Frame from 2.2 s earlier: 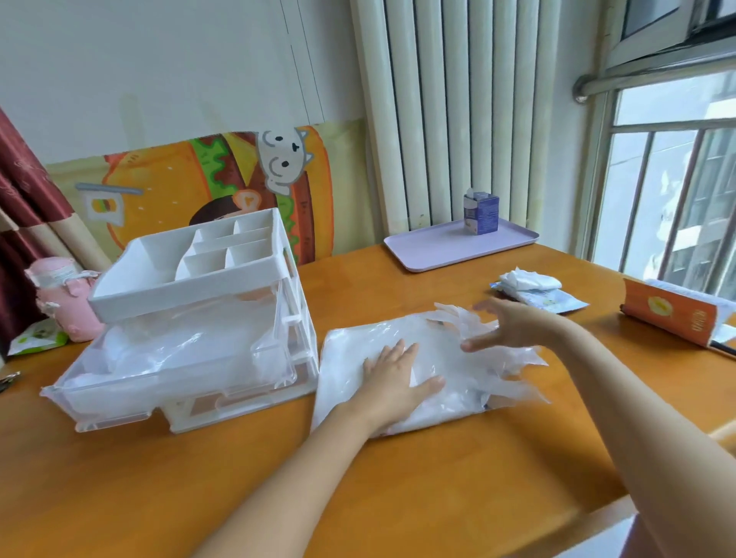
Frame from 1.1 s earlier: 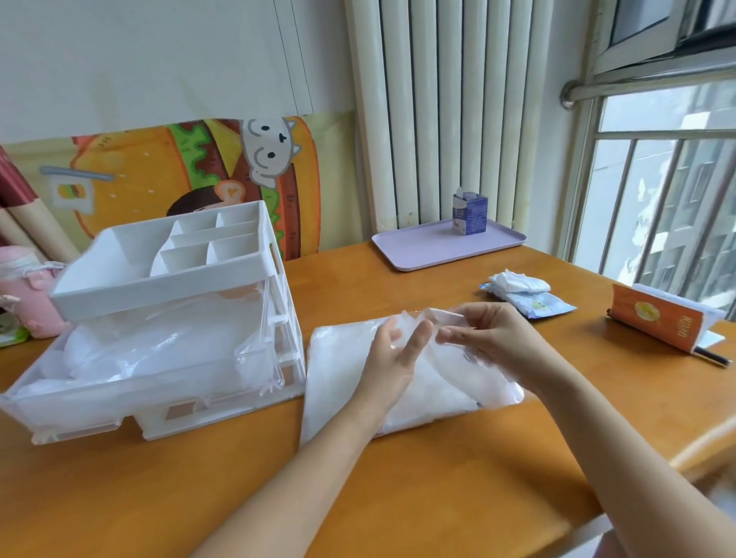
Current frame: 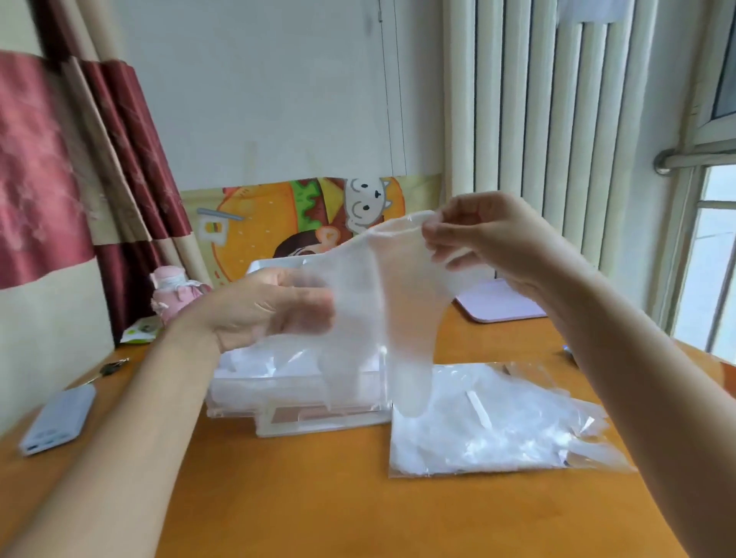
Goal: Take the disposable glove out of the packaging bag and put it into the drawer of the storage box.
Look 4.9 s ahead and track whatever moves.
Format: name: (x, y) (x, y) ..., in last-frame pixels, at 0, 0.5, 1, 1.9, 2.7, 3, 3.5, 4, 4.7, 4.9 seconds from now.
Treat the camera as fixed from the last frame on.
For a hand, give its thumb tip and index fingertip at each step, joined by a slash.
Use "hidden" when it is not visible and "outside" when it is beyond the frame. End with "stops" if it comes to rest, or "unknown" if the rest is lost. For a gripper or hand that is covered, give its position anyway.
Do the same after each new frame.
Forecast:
clear disposable plastic glove: (374, 299) (299, 335) (302, 348) (305, 356) (315, 359) (312, 358) (306, 367) (300, 357) stops
left hand: (348, 302)/(338, 303) (267, 322)/(254, 305) (287, 313)/(286, 314) (304, 368)/(299, 371) (316, 372)/(319, 327) (315, 369)/(312, 347) (309, 351)/(292, 332) (302, 336)/(288, 342) (518, 410)/(494, 408) (502, 419)/(482, 409)
right hand: (423, 231)/(428, 236) (344, 315)/(358, 306) (350, 336)/(359, 316) (342, 335)/(307, 346) (328, 375)/(316, 355) (328, 401)/(315, 348) (313, 391)/(311, 345) (321, 365)/(316, 331) (533, 359)/(558, 381) (543, 393)/(560, 398)

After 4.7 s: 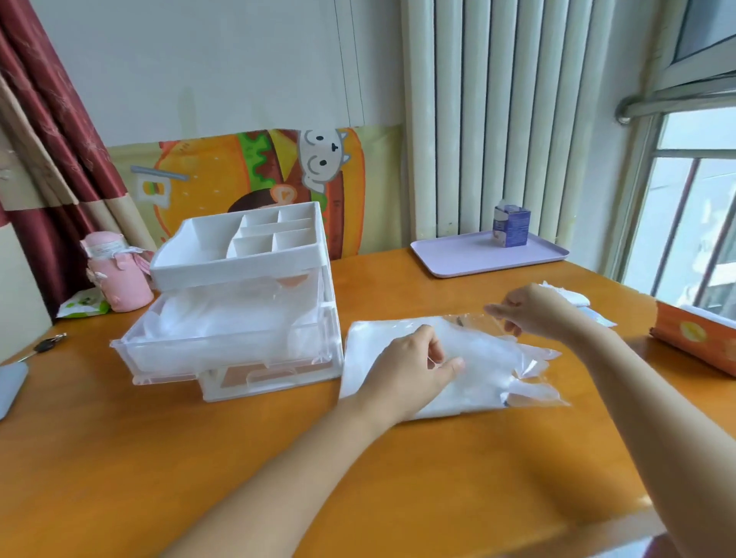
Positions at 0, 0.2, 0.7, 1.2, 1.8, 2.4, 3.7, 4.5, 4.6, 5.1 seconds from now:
clear disposable plastic glove: hidden hidden (503, 358) (500, 360) (502, 335) (548, 302) (269, 285) (208, 276) (217, 285) (233, 296)
left hand: (462, 358)/(440, 358) (450, 369)/(433, 361) (449, 366)/(424, 338) (448, 369)/(425, 340) (447, 369)/(424, 341) (514, 311)/(470, 306) (238, 259)/(259, 227) (167, 277)/(161, 280) (190, 280)/(180, 287) (183, 264)/(164, 248)
right hand: (484, 308)/(506, 329) (494, 342)/(510, 345) (516, 357)/(516, 353) (501, 369)/(491, 347) (538, 275)/(523, 288) (531, 205)/(526, 213) (243, 222)/(246, 227) (239, 244)/(261, 263) (250, 255)/(277, 277) (295, 300)/(311, 286)

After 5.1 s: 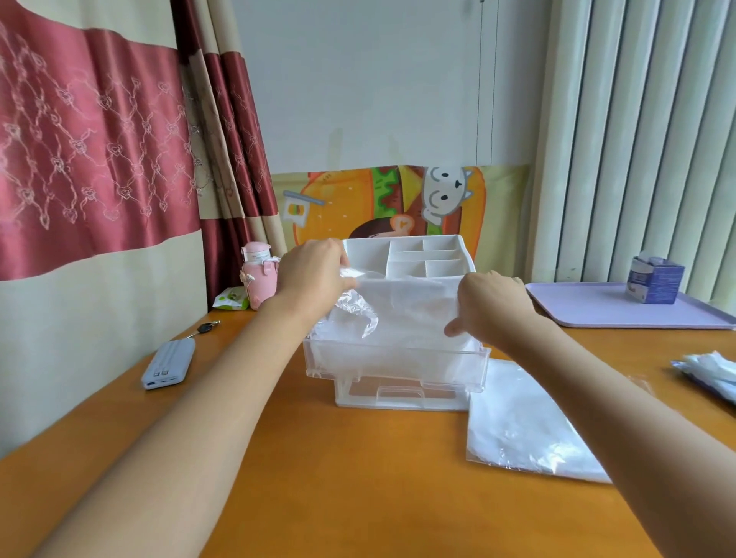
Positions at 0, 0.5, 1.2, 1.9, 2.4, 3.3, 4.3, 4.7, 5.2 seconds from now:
clear disposable plastic glove: (397, 313) (415, 327) (388, 338) (406, 334) (380, 333) stops
clear disposable plastic glove: hidden hidden hidden hidden hidden (642, 421) (694, 385) (681, 371) (645, 338)
left hand: (355, 278)/(341, 263) (404, 351)/(399, 332) (409, 299)/(386, 304) (374, 350)/(358, 342) (644, 382)/(605, 400) (575, 415)/(568, 400) (699, 410)/(643, 364) (671, 329)/(685, 355) (613, 278)/(635, 297)
right hand: (447, 325)/(471, 314) (454, 292)/(454, 289) (391, 352)/(405, 329) (470, 312)/(454, 311) (624, 322)/(637, 353) (641, 420)/(643, 427) (716, 337)/(702, 340) outside/(721, 315) outside/(638, 342)

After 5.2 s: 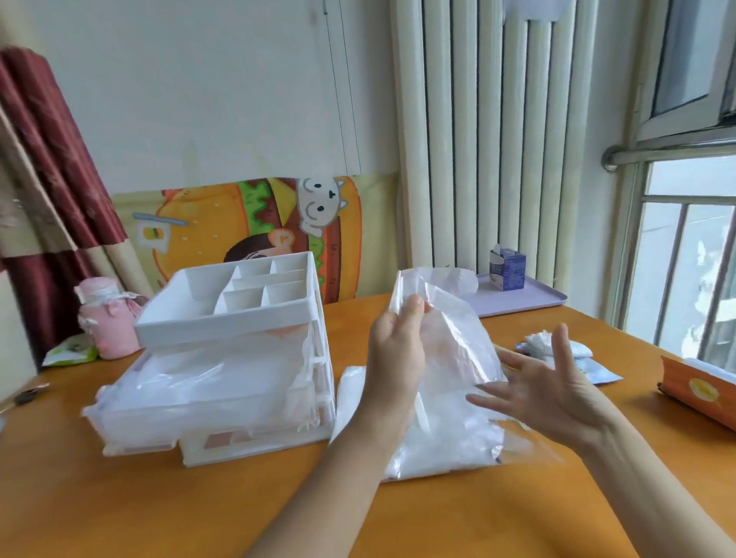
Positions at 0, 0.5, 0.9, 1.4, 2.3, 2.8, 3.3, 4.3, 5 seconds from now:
clear disposable plastic glove: (451, 345) (450, 325) (303, 360) (214, 296) (219, 372) (206, 376) (226, 384) (241, 375) (200, 379)
left hand: (421, 289)/(439, 306) (386, 379)/(388, 396) (216, 368)/(258, 300) (147, 302)/(139, 312) (162, 366)/(162, 371) (157, 363)/(154, 372) (219, 355)/(222, 367) (225, 379)/(219, 350) (295, 315)/(293, 351)
right hand: (546, 319)/(464, 342) (401, 314)/(366, 276) (252, 338)/(203, 336) (233, 273)/(236, 280) (251, 367)/(222, 370) (233, 382)/(216, 391) (252, 375)/(229, 383) (229, 408)/(254, 372) (322, 304)/(352, 328)

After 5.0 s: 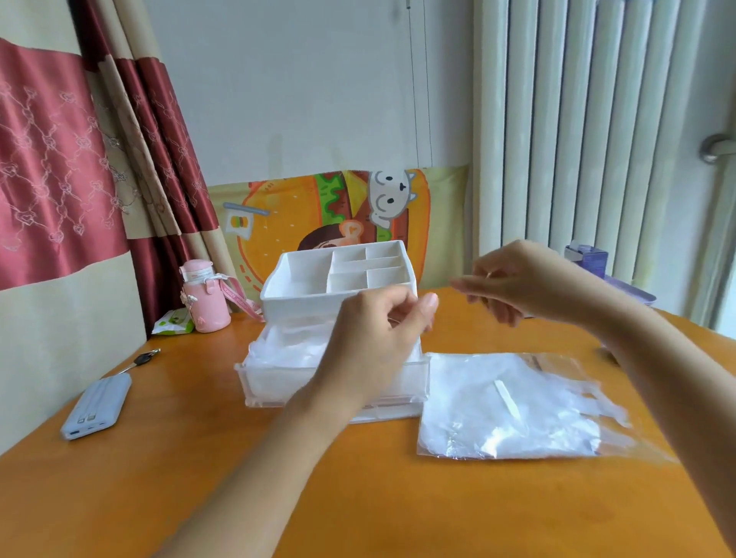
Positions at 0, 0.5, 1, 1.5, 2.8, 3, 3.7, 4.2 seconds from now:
clear disposable plastic glove: hidden hidden (585, 395) (579, 383) (552, 384) (513, 413) (342, 316) (343, 332)
left hand: (434, 293)/(427, 326) (529, 413)/(518, 405) (532, 411)/(501, 377) (530, 411)/(502, 378) (564, 374)/(544, 394) (532, 366)/(538, 363) (313, 288)/(304, 299) (306, 336)/(290, 332)
right hand: (450, 286)/(475, 310) (575, 382)/(583, 375) (577, 392)/(571, 376) (577, 355)/(591, 360) (610, 296)/(539, 317) (547, 284)/(481, 293) (402, 270)/(406, 277) (378, 285)/(393, 263)

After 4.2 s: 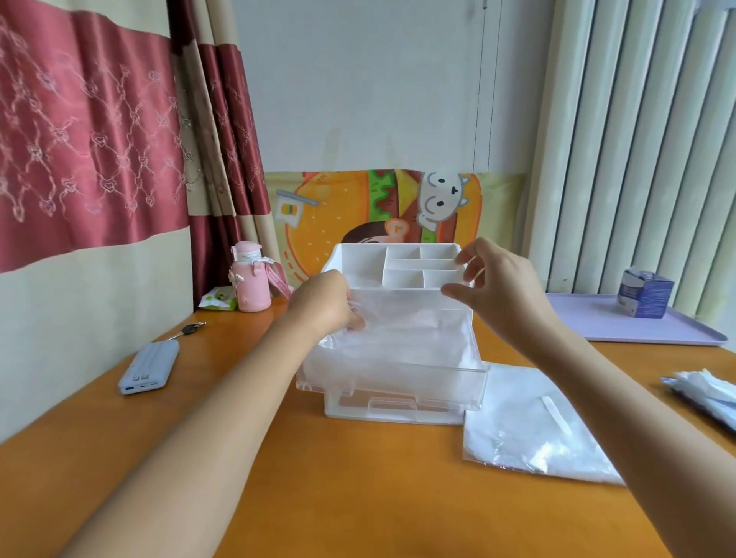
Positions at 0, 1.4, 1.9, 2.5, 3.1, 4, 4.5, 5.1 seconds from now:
clear disposable plastic glove: (397, 328) (394, 354) (379, 354) (393, 344) stops
clear disposable plastic glove: hidden hidden hidden hidden hidden hidden (629, 433) (642, 415)
left hand: (357, 328)/(343, 321) (399, 349)/(406, 345) (406, 311)/(383, 318) (377, 311)/(374, 318) (379, 376)/(384, 365) (555, 431)/(540, 406) (559, 421)/(521, 386) (554, 421)/(518, 388)
right hand: (439, 285)/(457, 265) (407, 348)/(403, 342) (389, 369)/(390, 337) (415, 341)/(412, 327) (433, 337)/(440, 348) (593, 398)/(628, 427) (639, 420)/(623, 418) (652, 378)/(653, 385)

